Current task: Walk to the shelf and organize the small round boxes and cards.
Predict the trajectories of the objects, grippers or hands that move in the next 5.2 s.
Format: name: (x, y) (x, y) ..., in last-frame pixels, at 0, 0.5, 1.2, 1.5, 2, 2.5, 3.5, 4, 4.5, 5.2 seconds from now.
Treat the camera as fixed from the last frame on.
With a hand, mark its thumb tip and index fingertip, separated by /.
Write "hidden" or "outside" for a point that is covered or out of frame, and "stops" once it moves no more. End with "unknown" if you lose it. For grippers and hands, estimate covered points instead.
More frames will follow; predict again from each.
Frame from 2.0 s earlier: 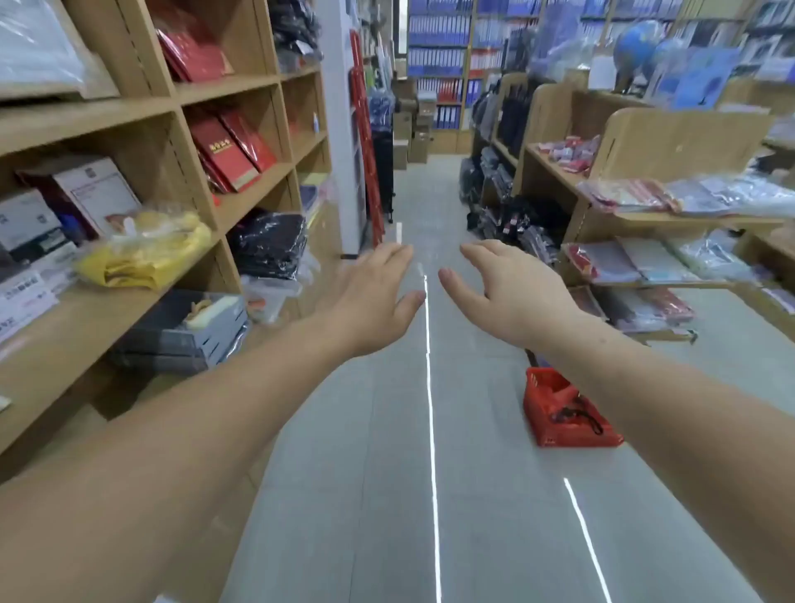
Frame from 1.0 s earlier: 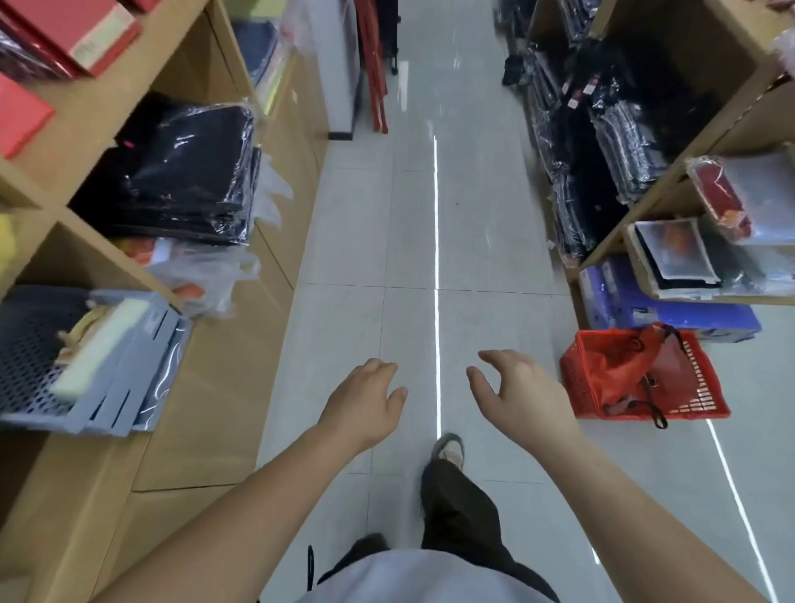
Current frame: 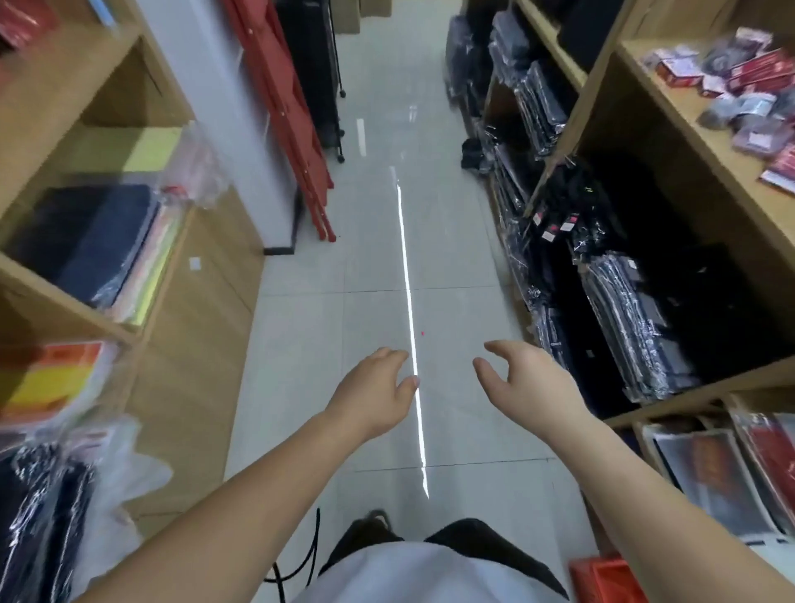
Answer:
round tub of coloured clips with white label: hidden hidden hidden hidden hidden hidden (690, 38) (698, 49) (710, 31) (716, 31)
round clip tub with pink sticker: hidden hidden (721, 49) (721, 49) (721, 49) (721, 49) (721, 49) (721, 49) (721, 48) (739, 31)
large red and white staple box: hidden (751, 42) (751, 42) (751, 42) (751, 42) (751, 42) outside (760, 19) (778, 3) (778, 3)
left hand: (413, 374)/(404, 352) (493, 194)/(482, 185) (587, 34)/(589, 35) (659, 22)/(669, 17) (664, 62)/(680, 50) (694, 41)/(702, 37) (704, 23)/(713, 2) (691, 36)/(699, 31) (710, 24)/(719, 21) (684, 36)/(688, 39)
right hand: (480, 357)/(487, 340) (540, 186)/(546, 186) (604, 9)/(608, 14) outside (722, 31)/(728, 31) (710, 62)/(728, 53) outside/(760, 3) (748, 44)/(752, 43) (714, 43)/(726, 46) (733, 21)/(747, 17)

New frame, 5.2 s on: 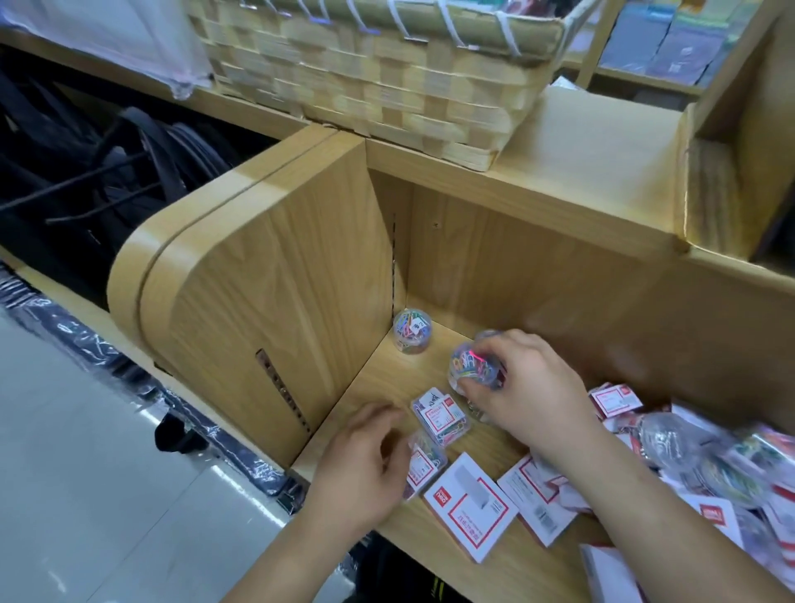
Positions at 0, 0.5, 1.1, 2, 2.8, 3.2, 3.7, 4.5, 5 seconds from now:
round clip tub with pink sticker: (473, 368) (409, 371) (403, 366) stops
round tub of silver pins: hidden hidden hidden (452, 386) (394, 380) (368, 377) stops
clear square clip box: (420, 465) (413, 457) (350, 407) (343, 412) stops
clear square clip box: (440, 416) (440, 416) (401, 426) hidden hidden (391, 429) stops
round jar with white lid: hidden hidden hidden (529, 391) (529, 391) (536, 397) (449, 396) (441, 425) (441, 425)
large red and white staple box: (471, 505) (471, 505) (471, 505) (471, 505) (471, 505) (471, 505) (471, 505) (471, 508) (557, 511)
large red and white staple box: (532, 371) (532, 371) (532, 371) (583, 388) (569, 378) (599, 394) (533, 418) (520, 426) (729, 558)
left hand: (409, 438)/(409, 416) (404, 493)/(409, 464) (380, 472)/(380, 438) (471, 409)/(455, 366) (412, 410)/(414, 375) (527, 404)/(551, 380) (442, 423)/(452, 384) (473, 570)/(470, 510) (571, 576)/(561, 491)
right hand: (463, 381)/(470, 355) (408, 389)/(427, 390) (415, 411)/(407, 410) (572, 392)/(581, 378) (548, 375)/(554, 366) (577, 410)/(590, 382) (512, 438)/(533, 410) (505, 447)/(531, 421) (661, 564)/(712, 535)

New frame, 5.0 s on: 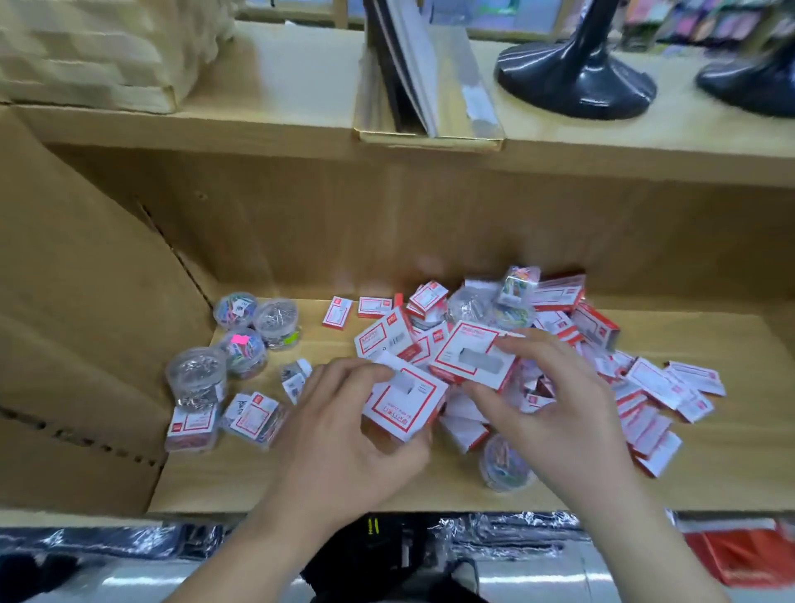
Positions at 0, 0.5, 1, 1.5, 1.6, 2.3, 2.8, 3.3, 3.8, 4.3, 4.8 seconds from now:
large red and white staple box: (404, 398) (639, 382) (791, 463) (783, 417) (768, 395) (767, 376) stops
large red and white staple box: (476, 356) (714, 366) outside outside stops
clear square box of pink clips: hidden hidden (669, 454) (669, 454) (669, 454) (669, 454) (669, 454) (669, 454) (669, 454) (669, 454) (644, 437)
bunch of slim red staple boxes: (646, 433) (646, 433) (646, 433) (646, 433) (646, 433) (661, 419) (655, 414) (691, 419) outside outside outside
slim red and white staple box: (696, 378) (696, 378) (696, 378) (696, 378) (696, 378) (673, 393) (685, 403) (787, 399) outside stops
left hand: (421, 438)/(395, 380) (672, 423)/(630, 371) outside/(774, 472) (745, 459)/(735, 442) (705, 465)/(678, 430) (674, 455)/(650, 410) (646, 459)/(640, 410) (686, 450)/(683, 413) outside (612, 491)/(601, 459) (620, 477)/(602, 451)
right hand: (469, 391)/(491, 353) (714, 393)/(739, 371) outside outside/(775, 399) (777, 414)/(765, 377) (689, 417)/(676, 354) (720, 425)/(706, 388) outside outside (683, 408)/(670, 358) (658, 400)/(650, 372)

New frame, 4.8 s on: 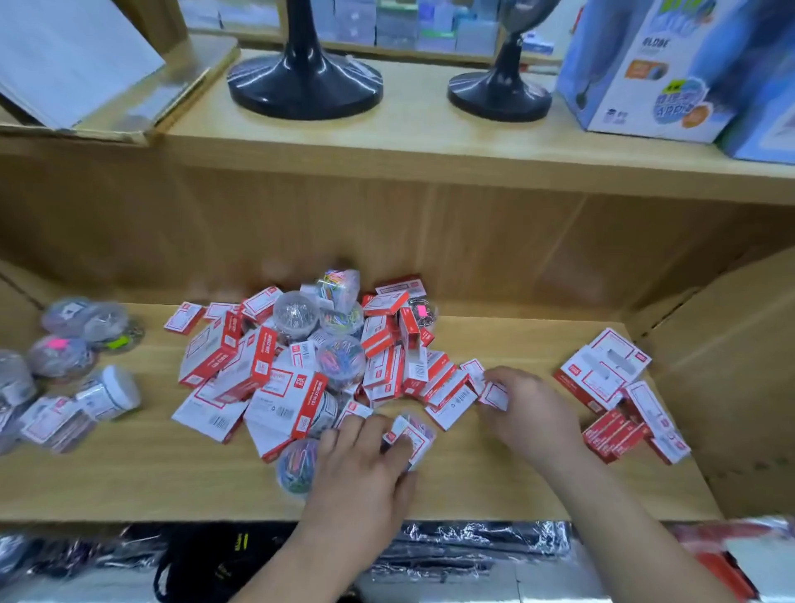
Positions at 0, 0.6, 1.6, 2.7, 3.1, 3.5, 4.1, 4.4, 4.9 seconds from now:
clear square box of pink clips: (409, 439) hidden (438, 417) (437, 422) (437, 422) (437, 422) (435, 420) (442, 439) (425, 455)
small red box with blank white top: hidden hidden hidden (450, 363) (450, 363) (443, 361) (478, 384) (487, 385) (469, 412)
slim red and white staple box: hidden hidden (464, 329) (587, 333) stops
left hand: (412, 483)/(404, 456) (448, 456)/(449, 418) (441, 484)/(451, 437) (527, 450)/(498, 407) (489, 439)/(491, 417) (424, 476)/(429, 439) (451, 460)/(423, 443) (444, 473)/(428, 449) (438, 482)/(412, 448)
right hand: (481, 405)/(481, 377) (476, 375)/(476, 353) (475, 367)/(477, 342) (629, 331)/(623, 321) (527, 413)/(520, 389) (438, 378)/(443, 352) (475, 402)/(479, 383) (481, 399)/(486, 379) (462, 426)/(463, 393)

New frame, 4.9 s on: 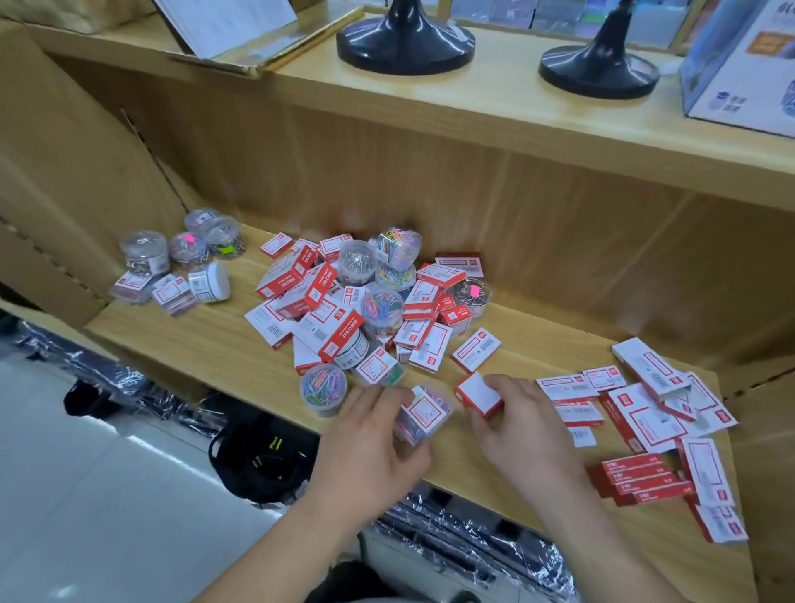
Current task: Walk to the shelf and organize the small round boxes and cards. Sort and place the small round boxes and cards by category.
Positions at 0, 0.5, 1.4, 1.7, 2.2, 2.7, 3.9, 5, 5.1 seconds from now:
round jar with white lid: (209, 282) (209, 282) (209, 282) (211, 273) (177, 279) (166, 279) stops
clear square box of pink clips: (422, 414) (229, 352) (182, 310) (177, 307) (167, 312) (180, 311) stops
small red box with blank white top: (479, 394) (349, 328) (221, 251) (219, 273) stops
pair of mini staple boxes: (277, 245) (277, 245) (277, 245) (277, 245) (277, 245) (277, 245) (292, 249) (341, 303) (387, 322)
left hand: (426, 442)/(413, 404) (248, 374)/(218, 346) (169, 329)/(164, 299) (156, 321)/(155, 297) (148, 318)/(126, 312) (231, 258)/(230, 250) (277, 252)/(276, 249) (316, 284)/(321, 279) (351, 308)/(359, 301)
right hand: (472, 408)/(485, 379) (345, 352)/(350, 329) (220, 248)/(230, 266) (188, 275)/(204, 276) (149, 298)/(152, 274) (250, 257)/(260, 256) (260, 275)/(280, 264) (341, 309)/(347, 285) (386, 326)/(395, 304)

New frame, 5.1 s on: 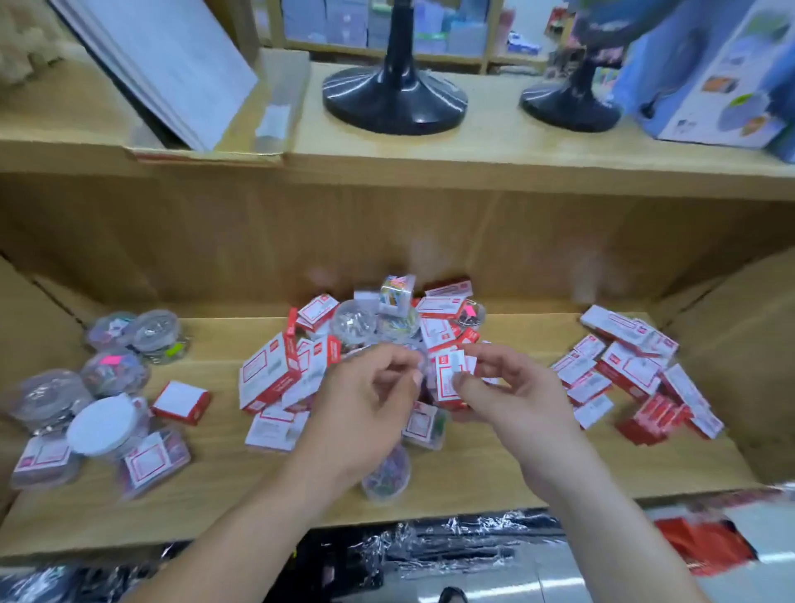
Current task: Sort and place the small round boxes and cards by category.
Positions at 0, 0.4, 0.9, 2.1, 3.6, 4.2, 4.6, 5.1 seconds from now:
pair of mini staple boxes: (452, 375) (643, 355) hidden hidden hidden hidden hidden hidden
small red and white staple box: hidden hidden (442, 309) (442, 309) (442, 309) (446, 309) (451, 308) (514, 307)
left hand: (412, 376)/(426, 367) (569, 415)/(561, 392) (523, 442)/(511, 422) (448, 389)/(458, 342) (587, 366)/(579, 336) (425, 377)/(429, 367) (411, 383)/(414, 364) (450, 374)/(451, 352)
right hand: (457, 381)/(458, 356) (636, 363)/(634, 335) (552, 346)/(551, 329) (484, 395)/(506, 358) (649, 339)/(643, 328) (443, 325)/(452, 289) (447, 320)/(456, 289) (502, 321)/(520, 303)

